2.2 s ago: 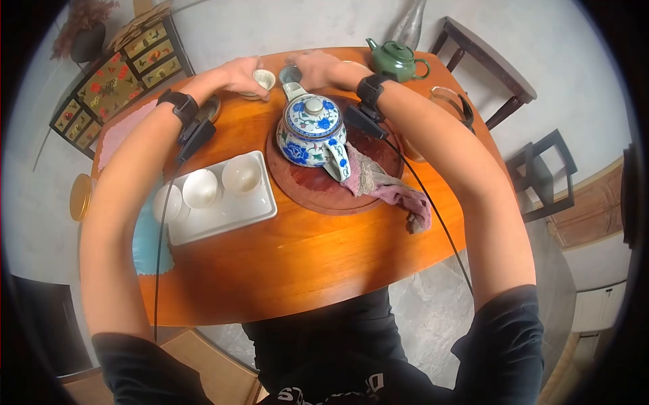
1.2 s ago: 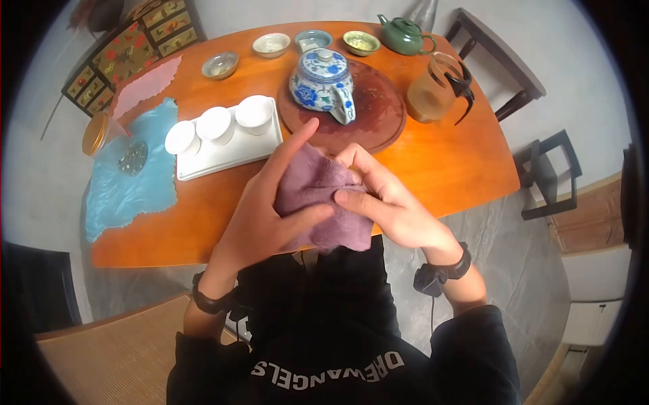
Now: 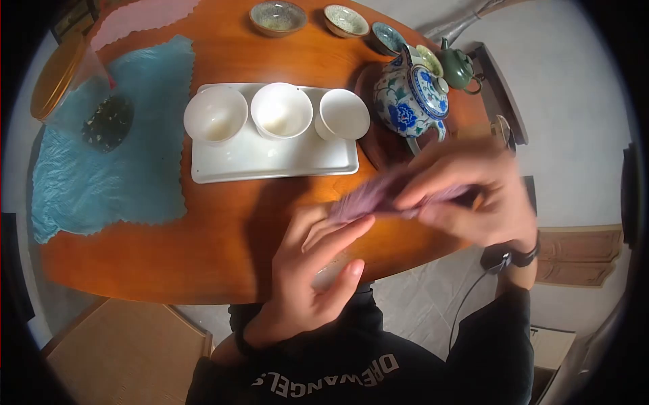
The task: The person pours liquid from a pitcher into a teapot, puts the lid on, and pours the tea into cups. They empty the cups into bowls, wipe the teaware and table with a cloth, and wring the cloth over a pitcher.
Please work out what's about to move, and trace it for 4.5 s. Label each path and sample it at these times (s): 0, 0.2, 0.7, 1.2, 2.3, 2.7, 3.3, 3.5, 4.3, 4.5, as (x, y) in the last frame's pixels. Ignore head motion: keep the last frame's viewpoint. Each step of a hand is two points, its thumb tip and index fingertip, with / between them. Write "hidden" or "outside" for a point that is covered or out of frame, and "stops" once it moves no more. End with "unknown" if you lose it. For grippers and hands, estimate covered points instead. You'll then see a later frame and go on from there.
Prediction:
purple and grey cloth: (390, 194) (371, 114) (347, 129) (284, 111) (230, 113) outside (292, 28) outside (327, 18) (339, 8)
left hand: (356, 256)/(370, 218) (357, 259)/(370, 231) (364, 263)/(379, 245) (361, 265)/(376, 250) (363, 264)/(376, 255) (172, 3)/outside outside (216, 5)/outside (201, 38)/(217, 21) (197, 38)/(214, 19)
right hand: (424, 202)/(407, 196) (418, 125)/(400, 116) (361, 118)/(357, 124) (328, 105)/(305, 104) (238, 116)/(257, 118) outside (284, 17)/(289, 24) outside (355, 25)/(341, 24) (369, 10)/(354, 7)

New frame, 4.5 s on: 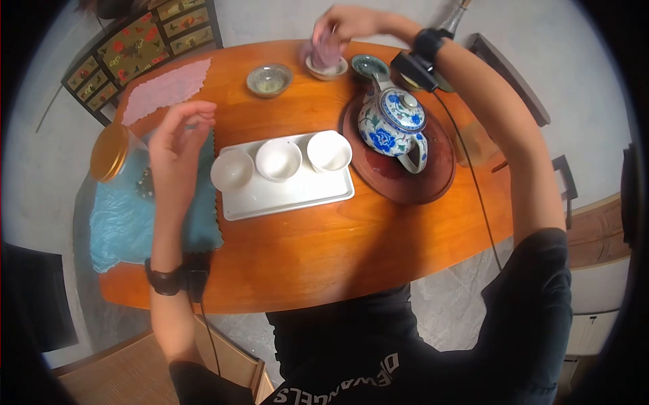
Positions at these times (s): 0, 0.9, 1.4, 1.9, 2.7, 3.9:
purple and grey cloth: (322, 52) (391, 49) (407, 77) (332, 34) (410, 63) (472, 163)
left hand: (204, 124)/(211, 109) (192, 126)/(194, 109) (191, 124)/(195, 103) outside outside (424, 186)/(420, 160)
right hand: (338, 50)/(326, 52) (387, 45)/(386, 44) (416, 78)/(408, 76) outside (424, 105)/(393, 129) (476, 168)/(464, 153)

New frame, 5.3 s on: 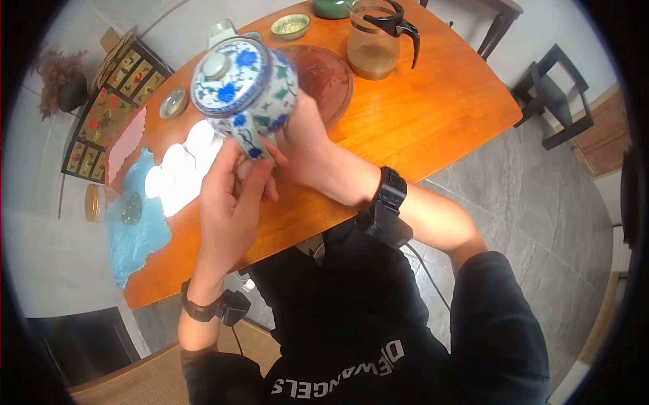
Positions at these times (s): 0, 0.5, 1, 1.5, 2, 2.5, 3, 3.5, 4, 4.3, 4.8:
purple and grey cloth: hidden (283, 85) (380, 135) (278, 194) (289, 195) (305, 206) (297, 161) (399, 88) (433, 22) (421, 35) outside
blue and white floral teapot: (243, 89) (217, 91) (249, 100) (270, 67) stops
left hand: (263, 160)/(271, 143) (234, 137)/(242, 129) (260, 129)/(266, 131) (186, 200)/(182, 172) (175, 258)/(170, 242) (277, 205)/(290, 168) (286, 143)/(283, 135) (378, 62)/(382, 60) (397, 12)/outside (375, 35)/(381, 10) outside
right hand: (284, 80)/(240, 90) (316, 106)/(287, 93) (393, 171)/(382, 136) (259, 246)/(254, 203) (301, 216)/(284, 200) (339, 204)/(314, 174) (283, 183)/(284, 161) (395, 67)/(377, 90) outside/(409, 9) (406, 14)/(395, 36) outside

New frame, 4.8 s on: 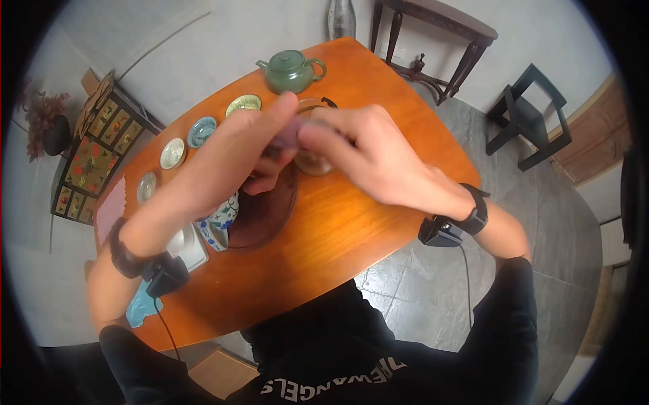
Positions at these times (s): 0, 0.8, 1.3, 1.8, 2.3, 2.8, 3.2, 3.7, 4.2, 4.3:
purple and grey cloth: (294, 132) (320, 180) (338, 104) (316, 102) (307, 110) (330, 108) (360, 108) (334, 137) (322, 123) (316, 121)
left hand: (299, 114)/(297, 166) (267, 180)/(301, 145) (316, 84)/(305, 106) (317, 91)/(306, 116) (311, 94)/(280, 120) (303, 76)/(287, 103) (320, 90)/(341, 52) (277, 140)/(313, 105) (298, 109)/(288, 132) (301, 99)/(286, 133)
right hand: (306, 141)/(320, 145) (315, 148)/(316, 180) (338, 80)/(336, 107) (324, 111)/(337, 113) (340, 113)/(348, 111) (328, 96)/(349, 96) (325, 60)/(356, 110) (340, 106)/(357, 159) (337, 109)/(314, 161) (333, 113)/(314, 160)

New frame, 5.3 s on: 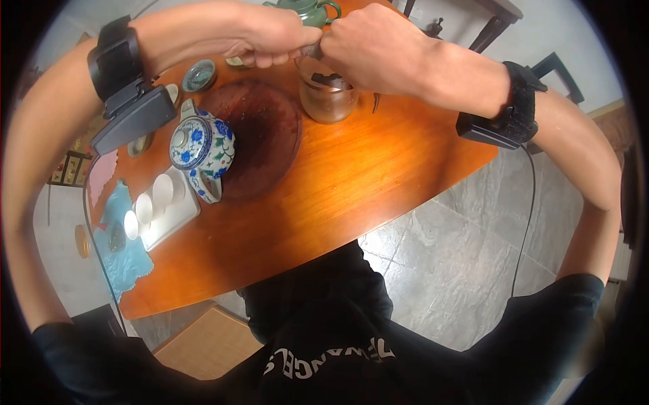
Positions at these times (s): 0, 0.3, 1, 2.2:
purple and grey cloth: (315, 48) (314, 49) (315, 34) (358, 161)
left hand: (316, 36)/(287, 50) (312, 36)/(285, 52) (313, 19)/(286, 37) (227, 281)/(227, 271)
right hand: (346, 66)/(343, 63) (362, 61)/(375, 55) (343, 48)/(353, 44) (372, 182)/(374, 174)

